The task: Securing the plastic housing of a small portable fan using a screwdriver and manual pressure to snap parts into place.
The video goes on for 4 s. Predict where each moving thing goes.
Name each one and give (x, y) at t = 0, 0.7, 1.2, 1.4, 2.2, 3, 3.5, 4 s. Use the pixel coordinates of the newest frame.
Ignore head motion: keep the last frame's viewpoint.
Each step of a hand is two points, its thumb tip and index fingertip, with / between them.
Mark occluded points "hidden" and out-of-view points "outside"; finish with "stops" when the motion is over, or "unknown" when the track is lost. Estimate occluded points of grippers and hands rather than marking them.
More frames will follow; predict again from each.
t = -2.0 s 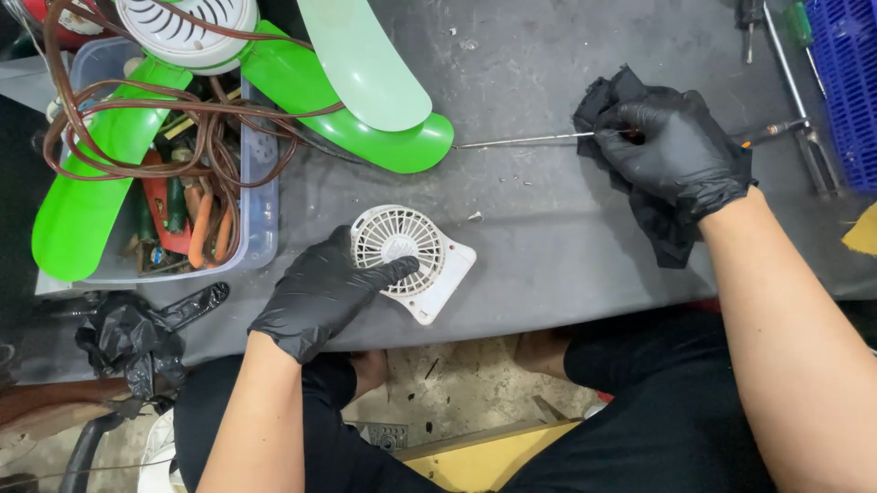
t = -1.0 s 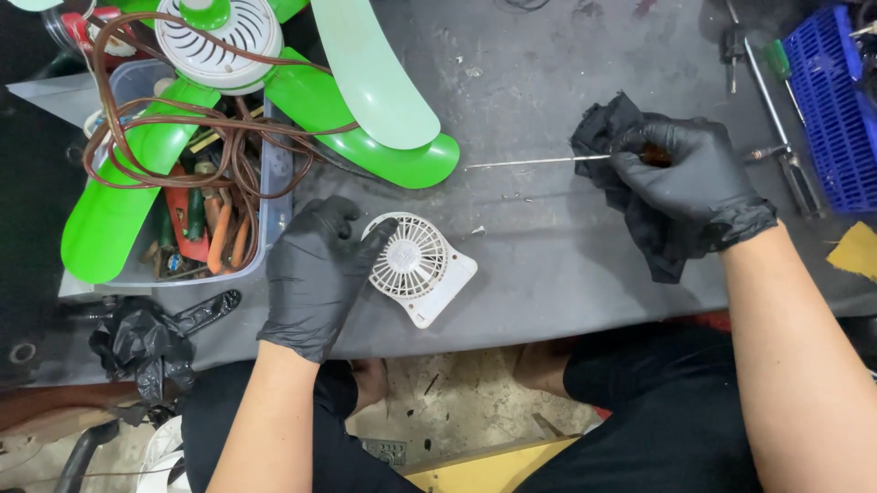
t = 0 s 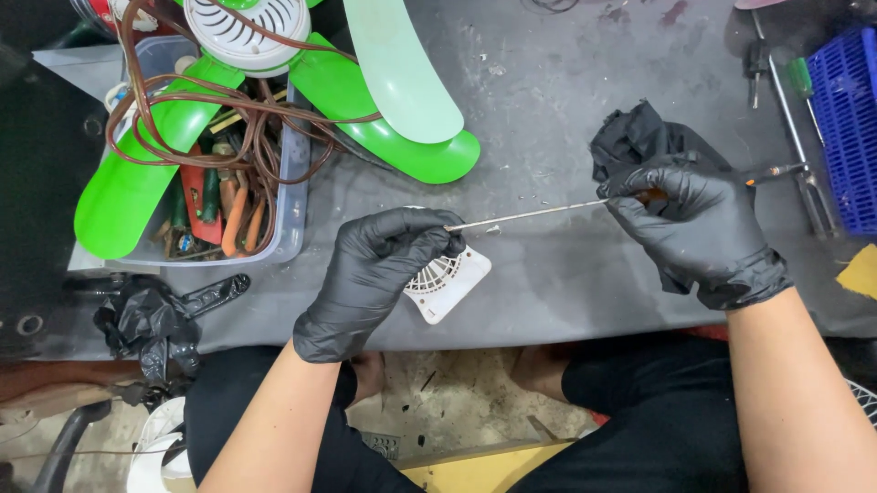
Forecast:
long orange-handled screwdriver: (611, 200) (605, 204) (585, 214) (598, 206) (598, 206) (639, 234) (621, 231) (615, 228)
left hand: (445, 244)/(452, 225) (429, 242)/(437, 226) (424, 247)/(435, 232) (424, 244)/(437, 227) (427, 246)/(439, 231) (482, 256)/(481, 254) (468, 264)/(472, 260) (474, 265)/(471, 261)
right hand: (613, 207)/(617, 185) (624, 192)/(640, 215) (593, 197)/(594, 210) (607, 202)/(655, 209) (607, 191)/(607, 199) (702, 250)/(703, 219) (681, 196)/(633, 162) (648, 222)/(613, 205)

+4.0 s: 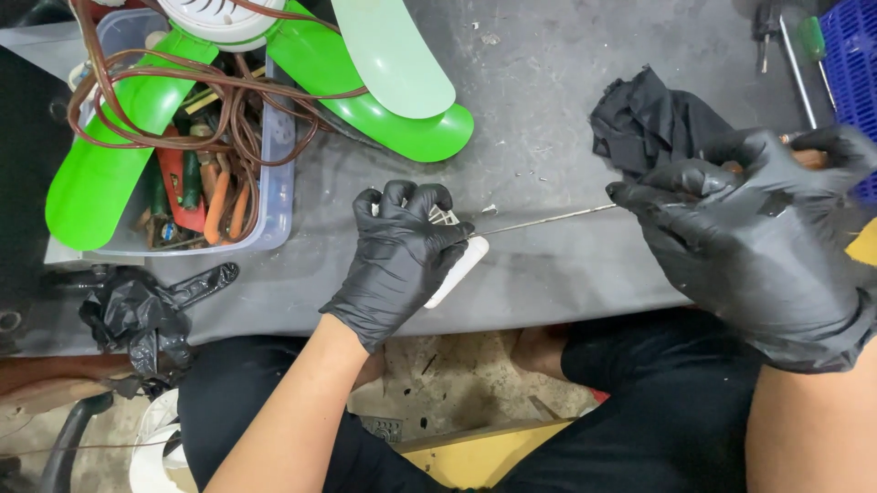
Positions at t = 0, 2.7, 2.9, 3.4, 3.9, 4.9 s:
small white portable fan: (454, 260) (425, 228) (426, 227) (425, 228) (408, 226) (426, 232)
long orange-handled screwdriver: (622, 204) (626, 194) (624, 194) (611, 203) (633, 241) (635, 222)
left hand: (473, 247)/(470, 243) (438, 245)/(391, 192) (440, 246)/(392, 192) (441, 244)/(395, 187) (426, 229)/(379, 198) (436, 232)/(398, 192)
right hand: (657, 196)/(621, 179) (650, 185)/(645, 179) (651, 177)/(619, 179) (644, 190)/(611, 195) (664, 253)/(647, 207) (661, 228)/(652, 218)

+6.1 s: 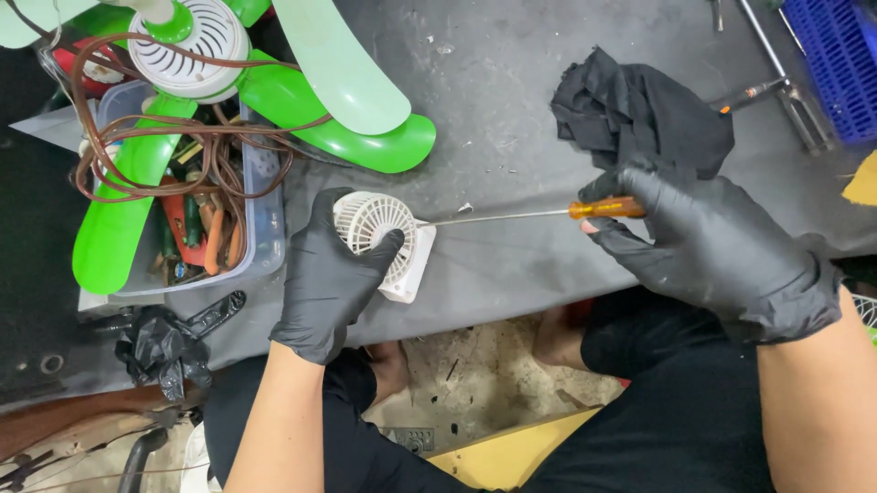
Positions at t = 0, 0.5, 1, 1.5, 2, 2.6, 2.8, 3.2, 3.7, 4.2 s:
small white portable fan: (385, 237) (394, 242) (402, 231) (379, 248) (381, 244) (384, 245) (390, 245) (380, 247) stops
long orange-handled screwdriver: (571, 211) (588, 212) (591, 233) (559, 257) (571, 234) (571, 230) (580, 240) (561, 247) (581, 246) (568, 246)
left hand: (394, 234)/(362, 203) (408, 244)/(368, 206) (417, 240)/(377, 208) (388, 250)/(363, 207) (392, 249)/(364, 209) (399, 249)/(369, 211) (403, 251)/(372, 210) (394, 252)/(365, 210) stops
right hand: (592, 238)/(594, 202) (599, 217)/(598, 201) (591, 234)/(589, 253) (588, 262)/(560, 236) (577, 236)/(581, 236) (570, 224)/(575, 245) (576, 228)/(601, 244) (577, 260)/(587, 241) (587, 262)/(589, 253) (559, 231)/(570, 261)

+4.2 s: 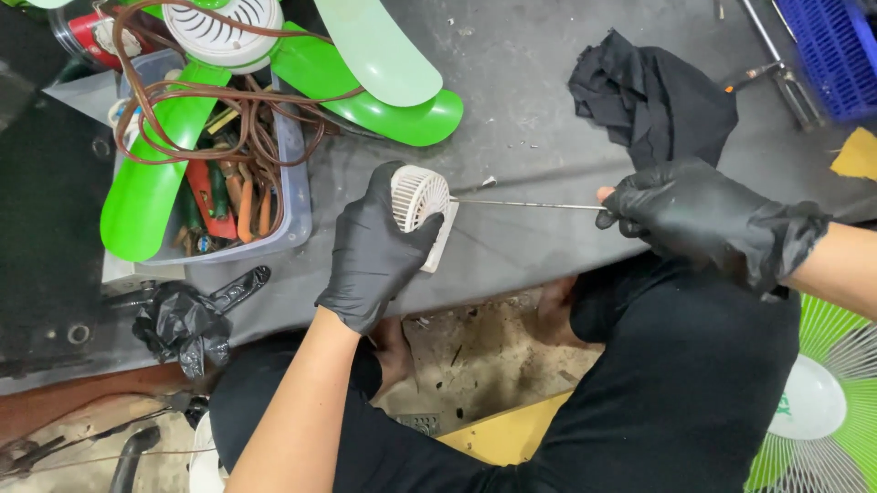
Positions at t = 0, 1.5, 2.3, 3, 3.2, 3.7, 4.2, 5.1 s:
long orange-handled screwdriver: (603, 208) (612, 218) (593, 199) (601, 209) (610, 205) (608, 177) (633, 162) (580, 77)
left hand: (436, 216)/(407, 174) (436, 218)/(408, 175) (424, 215)/(398, 166) (444, 217)/(413, 169) (440, 215)/(400, 163) (442, 214)/(410, 168) (434, 199)/(402, 153) (435, 180)/(397, 143)
right hand: (595, 194)/(605, 223) (603, 198)/(604, 228) (599, 198)/(613, 197) (603, 199)/(604, 223) (612, 193)/(607, 197) (603, 174)/(604, 186) (635, 160)/(644, 167) (537, 136)/(541, 119)

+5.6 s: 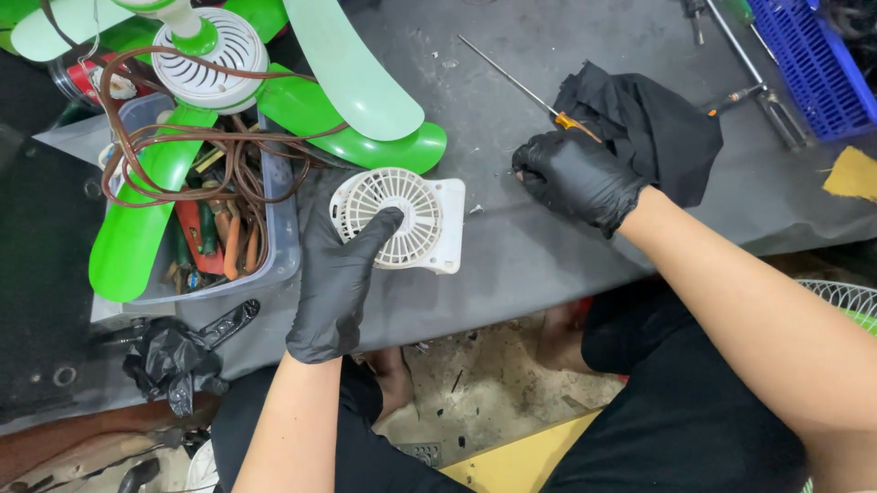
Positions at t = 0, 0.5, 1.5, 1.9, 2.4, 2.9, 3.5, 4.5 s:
small white portable fan: (397, 219) (403, 206) (397, 199) (393, 202) (380, 192) (361, 185) (355, 183) (344, 216)
long orange-handled screwdriver: (556, 115) (556, 115) (556, 115) (552, 116) (593, 74) (700, 83) (629, 137) (523, 262)
tiny metal screw: (518, 173) (454, 240) hidden hidden hidden hidden hidden hidden
left hand: (399, 197)/(355, 163) (406, 198)/(355, 164) (398, 200)/(343, 167) (386, 208)/(342, 168) (369, 205)/(326, 162) (357, 197)/(305, 158) (351, 195)/(290, 159) (356, 217)/(312, 187)
right hand: (523, 178)/(521, 168) (458, 232)/(460, 226) (489, 172)/(491, 161) (579, 150)/(578, 137) (626, 77)/(627, 79) (809, 47)/(766, 55) (717, 112)/(721, 88) (527, 264)/(521, 269)

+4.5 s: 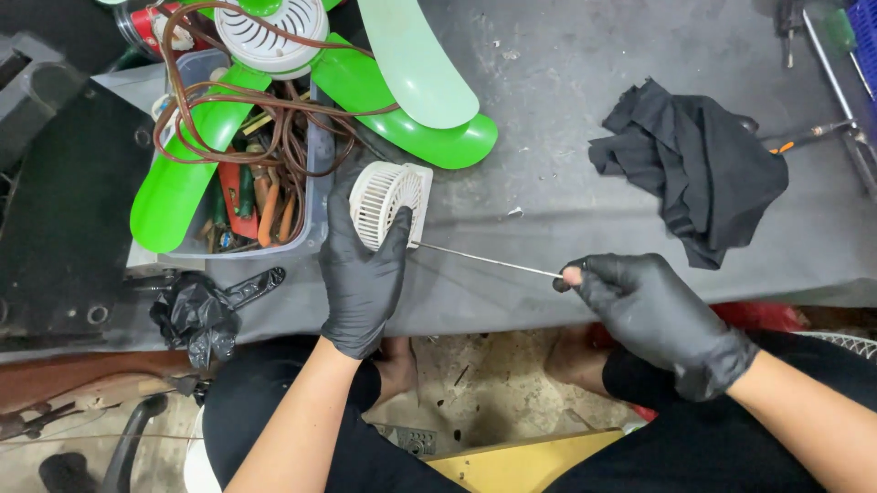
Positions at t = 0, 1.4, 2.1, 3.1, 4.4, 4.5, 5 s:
long orange-handled screwdriver: (562, 277) (565, 286) (560, 270) (543, 291) (531, 299) (548, 260) (530, 298)
left hand: (401, 207)/(362, 170) (407, 196)/(361, 156) (396, 191)/(351, 163) (399, 188)/(355, 160) (404, 180)/(366, 158) stops
right hand: (565, 280)/(558, 283) (569, 263)/(580, 295) (562, 264)/(561, 263) (552, 295)/(551, 271) (548, 295)/(545, 270) (549, 266)/(555, 258) (550, 300)/(548, 278)

